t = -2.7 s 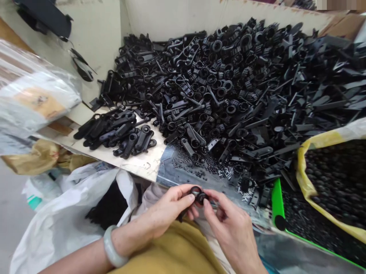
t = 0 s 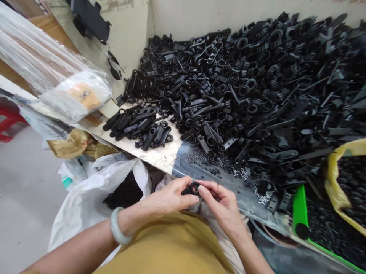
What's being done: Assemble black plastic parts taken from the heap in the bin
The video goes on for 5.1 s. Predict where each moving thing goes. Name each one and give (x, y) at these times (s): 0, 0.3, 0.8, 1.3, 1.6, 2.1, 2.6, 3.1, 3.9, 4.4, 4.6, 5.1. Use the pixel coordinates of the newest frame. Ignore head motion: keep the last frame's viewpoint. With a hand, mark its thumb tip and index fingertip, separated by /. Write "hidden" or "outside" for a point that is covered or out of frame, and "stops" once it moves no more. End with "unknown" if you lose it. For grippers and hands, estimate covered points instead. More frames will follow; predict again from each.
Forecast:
black plastic clip with ring end: (191, 190) (188, 196) (189, 194) (187, 170) (201, 165) (201, 165) (193, 167) (183, 176) (189, 172) (188, 173) (186, 172) (196, 177)
thin metal pin tool with black grip: (217, 188) (221, 187) (228, 185) (235, 184) (230, 180) (212, 170) (227, 182) (222, 191) (229, 173) (224, 176) (220, 188) (233, 189)
right hand: (199, 189)/(194, 183) (199, 195)/(193, 190) (194, 188)/(187, 185) (221, 178)/(216, 172) (223, 174)/(218, 175) (213, 169)/(209, 169) (215, 173)/(210, 174) (209, 183)/(203, 177) (209, 173)/(205, 173) (206, 174)/(201, 175) (205, 177)/(201, 176) (214, 179)/(210, 177)

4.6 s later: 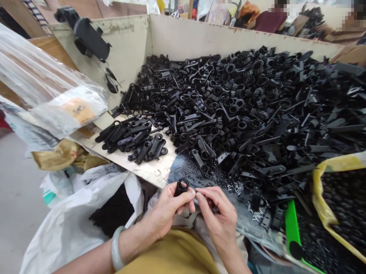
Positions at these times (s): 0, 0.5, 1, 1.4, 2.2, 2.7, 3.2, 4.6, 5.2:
black plastic clip with ring end: (181, 190) (190, 195) (199, 203) (199, 204) (203, 195) (199, 189) (197, 188) (191, 187) (190, 185)
thin metal pin tool with black grip: (214, 207) (227, 208) (235, 210) (226, 213) (223, 215) (212, 206) (203, 198) hidden hidden
left hand: (198, 191)/(193, 197) (207, 192)/(198, 200) (210, 202)/(212, 203) (205, 216)/(204, 202) (203, 203)/(205, 205) (203, 190)/(200, 195) (203, 188)/(202, 192) (199, 187)/(195, 192) (203, 188)/(192, 189)
right hand: (200, 195)/(195, 194) (208, 196)/(205, 194) (216, 198)/(215, 195) (209, 204)/(207, 199) (210, 203)/(205, 200) (216, 211)/(209, 195) (213, 202)/(200, 194) (206, 209)/(195, 189) (202, 209)/(193, 190)

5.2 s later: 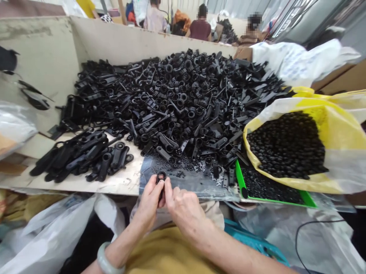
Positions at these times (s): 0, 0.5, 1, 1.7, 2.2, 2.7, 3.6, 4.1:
black plastic clip with ring end: (161, 181) (165, 176) (164, 181) (158, 178) (162, 182) (162, 181) (149, 186) (99, 151)
thin metal pin tool with black grip: hidden (199, 142) (180, 148) (171, 189) (178, 198) (176, 200) hidden hidden
left hand: (170, 179)/(163, 185) (173, 169)/(170, 170) (165, 177)/(171, 170) (167, 174)/(161, 164) (165, 181)/(164, 172) (167, 177)/(167, 170) (144, 186)/(150, 184) (108, 152)/(104, 148)
right hand: (177, 198)/(166, 185) (199, 145)/(197, 146) (183, 151)/(181, 152) (174, 188)/(167, 177) (170, 194)/(164, 185) (172, 195)/(164, 186) (154, 181)/(158, 182) (169, 157)/(172, 160)

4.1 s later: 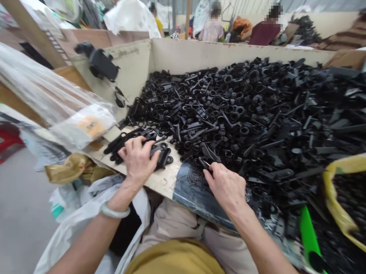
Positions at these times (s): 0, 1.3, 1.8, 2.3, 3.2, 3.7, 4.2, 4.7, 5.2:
black plastic clip with ring end: (150, 146) (157, 152) stops
black plastic clip with ring end: (206, 164) (205, 210) (207, 217) (208, 215) (201, 211) (201, 214) (199, 223) (196, 227) (193, 189)
thin metal pin tool with black grip: hidden (236, 219) (239, 225) (224, 223) (223, 206) (222, 214) (221, 224) (230, 213) (238, 203)
left hand: (156, 149)/(153, 145) (213, 208)/(216, 203) (215, 215)/(218, 216) (216, 223)/(215, 226) (205, 222)/(208, 205) (209, 227)/(208, 217) (209, 237)/(210, 218) (205, 243)/(210, 226) (189, 193)/(191, 193)
right hand: (208, 169)/(211, 173) (220, 209)/(217, 205) (222, 215)/(216, 203) (222, 221)/(212, 208) (209, 206)/(205, 195) (206, 204)/(199, 203) (207, 214)/(201, 211) (200, 222)/(196, 221) (225, 193)/(219, 194)

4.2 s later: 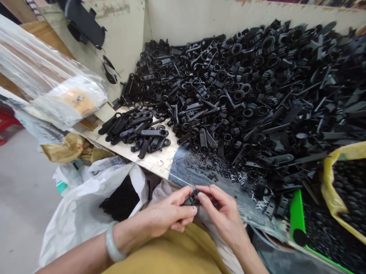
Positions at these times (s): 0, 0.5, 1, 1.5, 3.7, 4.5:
black plastic clip with ring end: (192, 200) (189, 204) (189, 171) (184, 166) (202, 180) (195, 177)
thin metal pin tool with black grip: (214, 202) (224, 192) (232, 184) (228, 181) hidden (199, 194)
left hand: (201, 212)/(203, 197) (196, 217)/(203, 204) (185, 174)/(187, 174) (198, 167)/(192, 172) unknown
right hand: (201, 193)/(195, 190) (193, 199)/(189, 199) (221, 175)/(215, 175) (211, 172)/(207, 173) (211, 185)/(206, 182) (209, 194)/(199, 179)

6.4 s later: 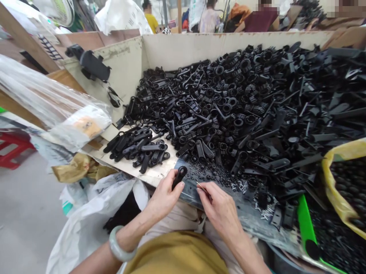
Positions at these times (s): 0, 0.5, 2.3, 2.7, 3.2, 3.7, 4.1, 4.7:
black plastic clip with ring end: (179, 177) (180, 186) (191, 188) (193, 186) (194, 199) (197, 191) (194, 190) (194, 188)
thin metal pin tool with black grip: (201, 187) (209, 192) (222, 198) (223, 204) (219, 209) (218, 206) (213, 212) (201, 199)
left hand: (182, 182)/(182, 176) (184, 187)/(182, 190) (206, 192)/(195, 194) (206, 192)/(193, 192) (199, 211)/(200, 200) (199, 206)/(201, 197) (197, 193)/(198, 198) (197, 189)/(200, 190)
right hand: (202, 188)/(197, 189) (199, 184)/(195, 187) (208, 194)/(205, 196) (209, 198)/(205, 195) (203, 199)/(200, 194) (203, 195)/(198, 198) (204, 202)/(196, 192) (208, 203)/(198, 188)

